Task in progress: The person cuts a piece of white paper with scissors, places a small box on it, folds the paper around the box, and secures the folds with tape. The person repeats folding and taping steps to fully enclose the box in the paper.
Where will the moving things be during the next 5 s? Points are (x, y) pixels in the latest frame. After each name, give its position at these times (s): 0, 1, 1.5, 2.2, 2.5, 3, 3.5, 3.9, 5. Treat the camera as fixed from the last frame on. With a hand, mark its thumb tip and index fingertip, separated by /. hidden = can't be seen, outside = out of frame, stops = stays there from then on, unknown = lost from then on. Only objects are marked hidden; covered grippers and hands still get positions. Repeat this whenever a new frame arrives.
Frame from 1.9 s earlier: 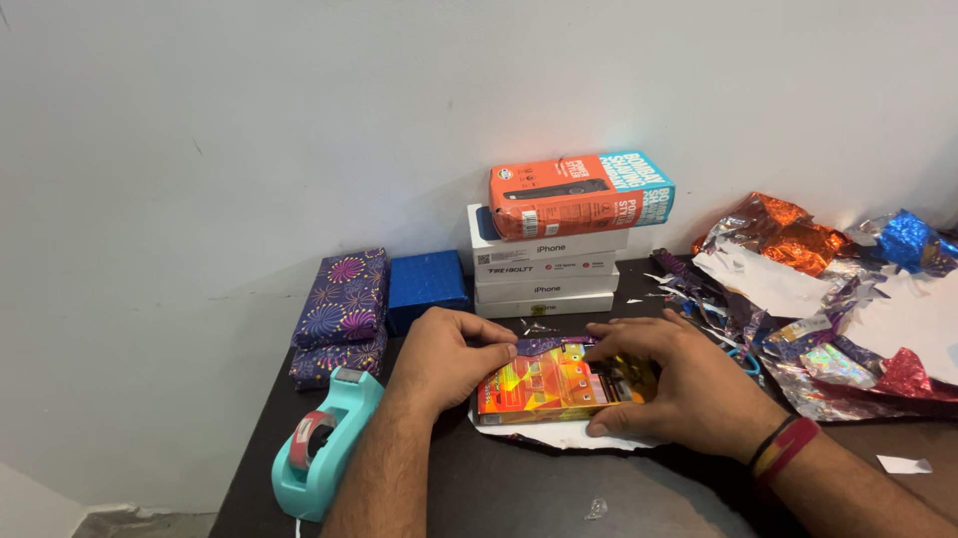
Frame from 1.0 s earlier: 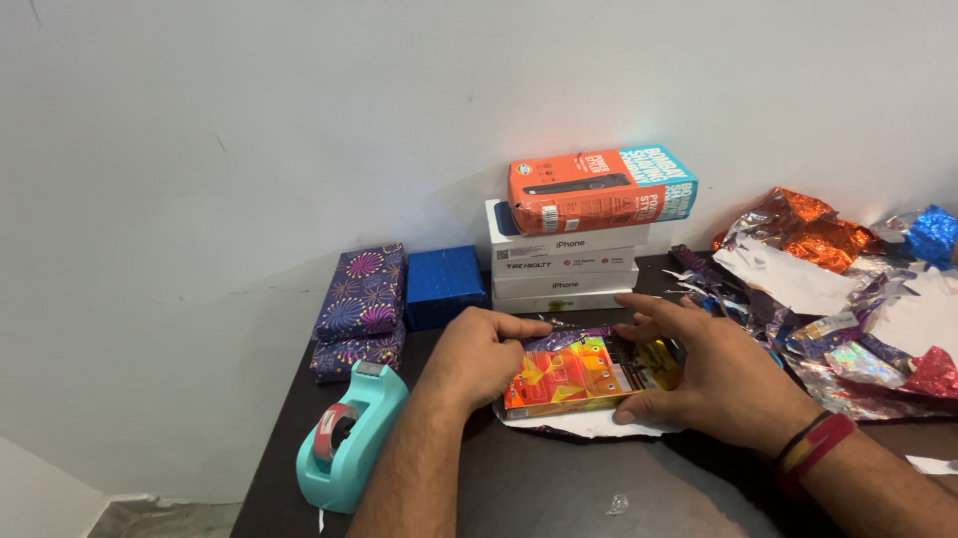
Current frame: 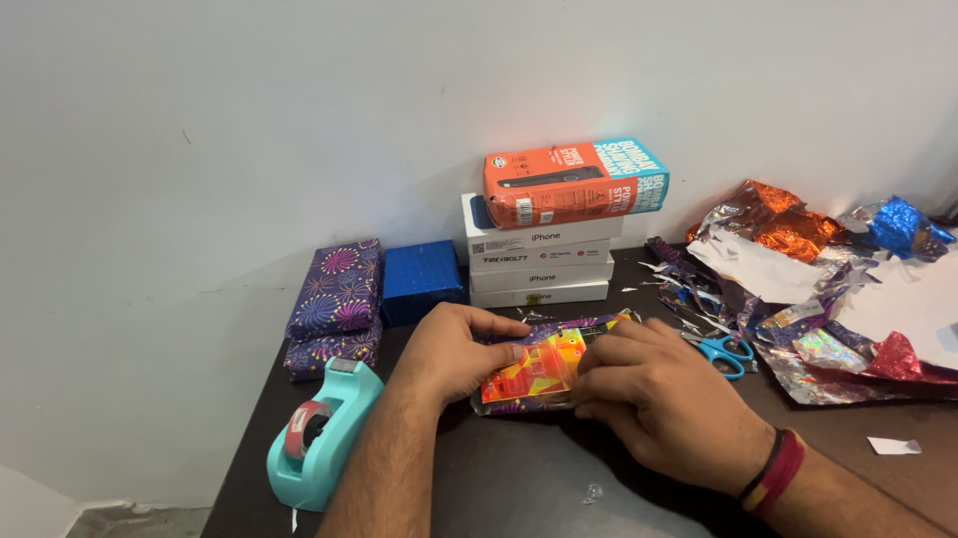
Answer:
small orange and yellow box: (557, 369) (545, 365) (576, 357) (580, 366) (565, 380) (537, 399) (515, 389) stops
purple wrapping paper with white backing: (554, 398) (553, 389) (579, 384) (581, 399) (570, 417) (528, 441) (506, 416) stops
teal tape dispenser: (323, 435) (323, 435) (323, 435) (323, 435) (323, 435) (323, 435) (341, 432) (357, 410) (374, 418)
left hand: (521, 358)/(522, 332) (555, 424)/(521, 340) (551, 396)/(526, 335) (561, 406)/(530, 350) (548, 404)/(530, 347) (282, 330)/(291, 315) (337, 344)/(339, 344) (332, 349)/(356, 358) (353, 323)/(375, 360)
right hand: (591, 416)/(579, 403) (575, 358)/(583, 343) (665, 381)/(658, 355) (611, 413)/(592, 385) (594, 399)/(581, 387) (589, 367)/(586, 345) (388, 445)/(319, 349) (384, 442)/(402, 368) (407, 369)/(416, 372)

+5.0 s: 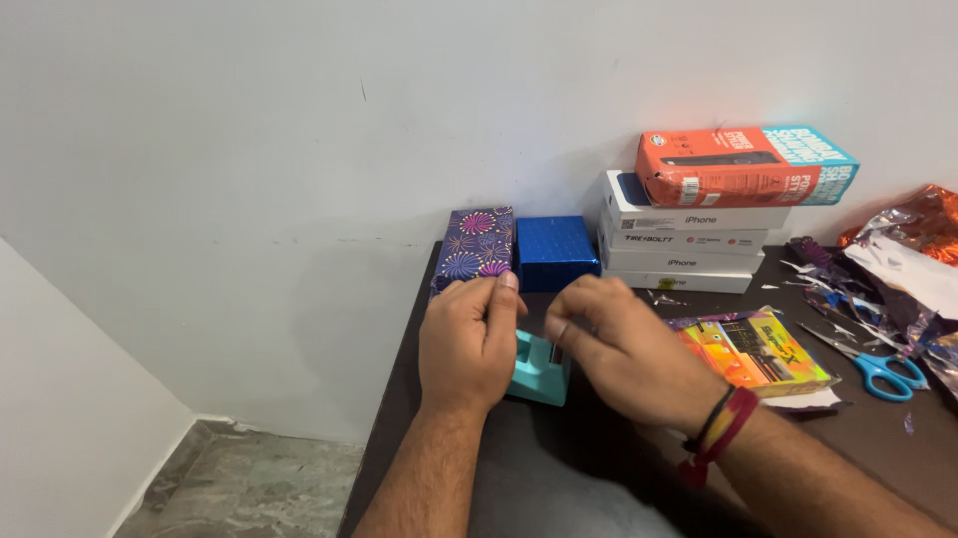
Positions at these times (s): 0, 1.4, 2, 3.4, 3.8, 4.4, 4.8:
small orange and yellow box: (742, 356) (742, 356) (742, 356) (776, 353) (748, 339) (734, 332) (708, 334)
purple wrapping paper with white backing: (754, 386) (754, 386) (754, 386) (809, 387) (773, 371) (750, 364) (736, 362)
teal tape dispenser: (524, 369) (521, 367) (493, 351) (475, 350) stops
left hand: (510, 276)/(520, 316) (565, 370)/(546, 309) (536, 352)/(505, 277) (700, 395)/(673, 390) (691, 387)/(668, 379) (665, 375)/(683, 368) (665, 375)/(673, 342)
right hand: (553, 329)/(557, 335) (585, 357)/(584, 318) (721, 306)/(695, 252) (748, 377)/(706, 245) (727, 370)/(701, 262) (739, 352)/(732, 276) (701, 346)/(665, 298)

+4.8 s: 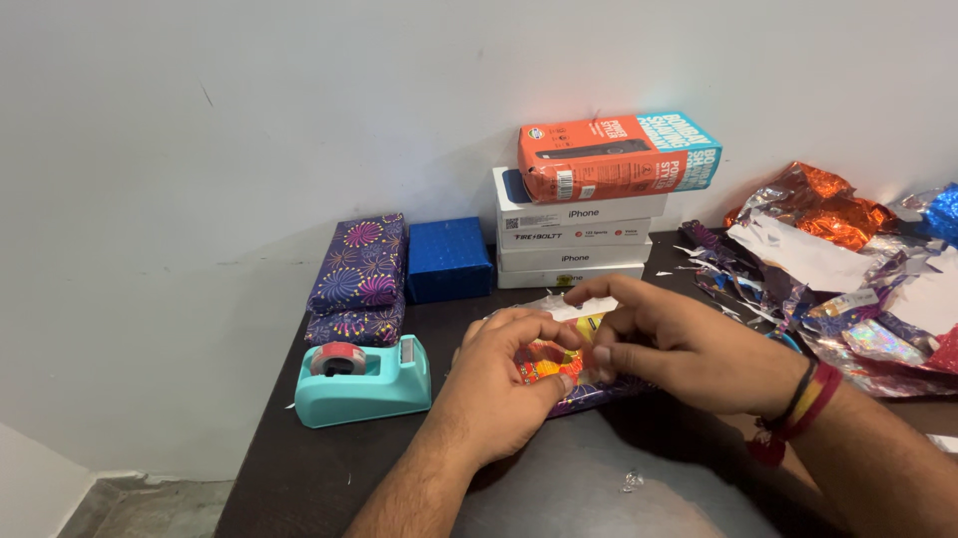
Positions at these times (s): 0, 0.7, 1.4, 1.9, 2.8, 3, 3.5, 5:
small orange and yellow box: (569, 356) (570, 356) (562, 356) (558, 356) (581, 357) (580, 358) (601, 360) (599, 362)
purple wrapping paper with white backing: (590, 390) (584, 391) (582, 395) (574, 397) (586, 390) (594, 387) (609, 396) (596, 388)
teal tape dispenser: (362, 383) (362, 383) (362, 383) (362, 383) (362, 383) (362, 383) (362, 383) (385, 385)
left hand: (567, 388)/(572, 351) (571, 384)/(575, 353) (570, 387)/(572, 351) (570, 385)/(575, 347) (539, 375)/(563, 348) (571, 406)/(563, 338) (544, 354)/(561, 327) (351, 318)/(353, 318)
right hand: (595, 355)/(561, 305) (587, 338)/(565, 293) (586, 361)/(568, 314) (575, 384)/(570, 317) (599, 347)/(611, 323) (603, 369)/(615, 325) (644, 299)/(656, 303) (396, 342)/(406, 343)

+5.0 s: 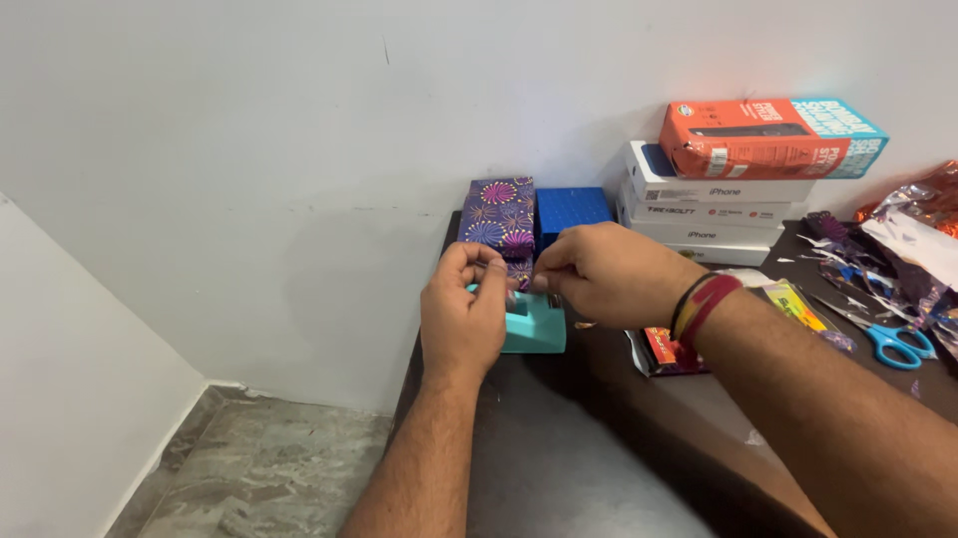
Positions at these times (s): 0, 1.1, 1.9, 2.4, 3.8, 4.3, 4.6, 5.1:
small orange and yellow box: (737, 326) (737, 326) (737, 326) (737, 326) (747, 309) (743, 309) (742, 309) (735, 307)
purple wrapping paper with white backing: (737, 332) (737, 332) (737, 332) (737, 332) (767, 342) (769, 342) (764, 344) (757, 345)
teal tape dispenser: (518, 324) (518, 321) (522, 324) (515, 330) (497, 324) stops
left hand: (499, 260)/(498, 261) (546, 284)/(510, 249) (547, 286)/(514, 258) (530, 268)/(514, 265) (775, 332)/(767, 304) (774, 333)/(764, 310) (771, 331)/(765, 308) (764, 332)/(758, 311)
right hand: (541, 285)/(544, 288) (572, 285)/(572, 268) (616, 258)/(614, 246) (826, 292)/(806, 269) (798, 307)/(763, 277) (791, 304)/(760, 276) (783, 311)/(760, 281) (769, 332)/(761, 288)

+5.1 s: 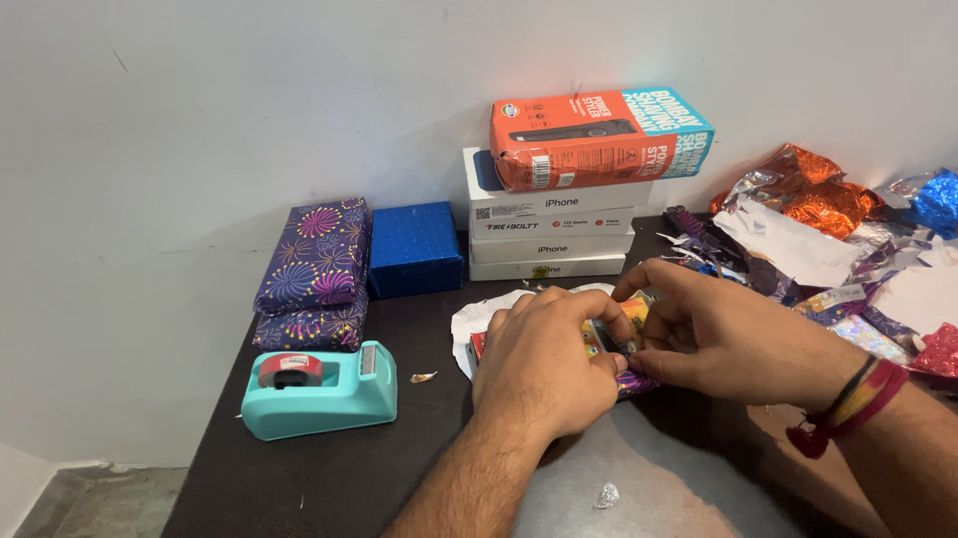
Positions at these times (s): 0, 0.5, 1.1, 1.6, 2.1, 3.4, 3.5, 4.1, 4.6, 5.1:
small orange and yellow box: (596, 338) (595, 337) (603, 337) (593, 348) (596, 346) (597, 347) (596, 346) (574, 356) (550, 352) (577, 343)
purple wrapping paper with white backing: (623, 380) (622, 378) (629, 380) (597, 389) (613, 380) (621, 383) (620, 380) (624, 381) (617, 384) (594, 382)
left hand: (623, 369)/(617, 343) (623, 366)/(622, 344) (612, 361)/(623, 335) (589, 381)/(562, 302) (640, 431)/(618, 295) (635, 426)/(618, 302) (638, 423)/(625, 303) (648, 418)/(659, 306) (644, 430)/(667, 365) (628, 436)/(662, 335)
right hand: (633, 363)/(625, 308) (644, 361)/(668, 304) (654, 360)/(667, 322) (687, 399)/(676, 303) (689, 341)/(686, 323) (697, 318)/(667, 247) (705, 312)/(683, 253) (695, 353)/(667, 310) (691, 390)/(679, 332) (681, 400)/(661, 366)

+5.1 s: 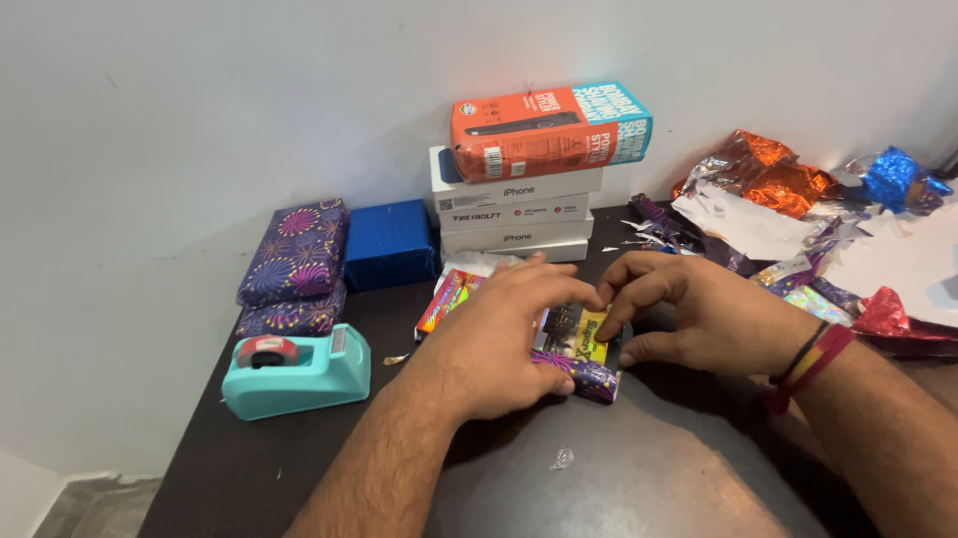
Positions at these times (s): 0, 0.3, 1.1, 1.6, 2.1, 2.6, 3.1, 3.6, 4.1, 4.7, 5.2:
small orange and yellow box: (539, 326) (530, 326) (576, 338) (565, 350) (554, 351) (547, 354) (562, 359) (572, 367) (570, 372) (575, 358) (591, 349)
purple wrapping paper with white backing: (557, 362) (546, 361) (576, 369) (570, 381) (556, 384) (552, 387) (550, 395) (569, 398) (575, 406) (587, 393) (600, 389)
left hand: (571, 400)/(597, 308) (563, 401)/(568, 307) (507, 357)/(507, 315) (545, 443)/(515, 324) (522, 418)/(518, 330) (533, 438)/(520, 336) (464, 365)/(505, 298) (456, 339)/(461, 277) (478, 333)/(477, 315) (507, 337)/(504, 295) (555, 414)/(562, 369)
right hand: (621, 368)/(605, 339) (611, 369)/(610, 346) (615, 388)/(607, 326) (591, 399)/(574, 312) (573, 402)/(561, 343) (547, 373)/(559, 341) (560, 423)/(547, 352) (578, 443)/(538, 311) (585, 447)/(540, 355) (609, 361)/(572, 258) (609, 353)/(614, 303)

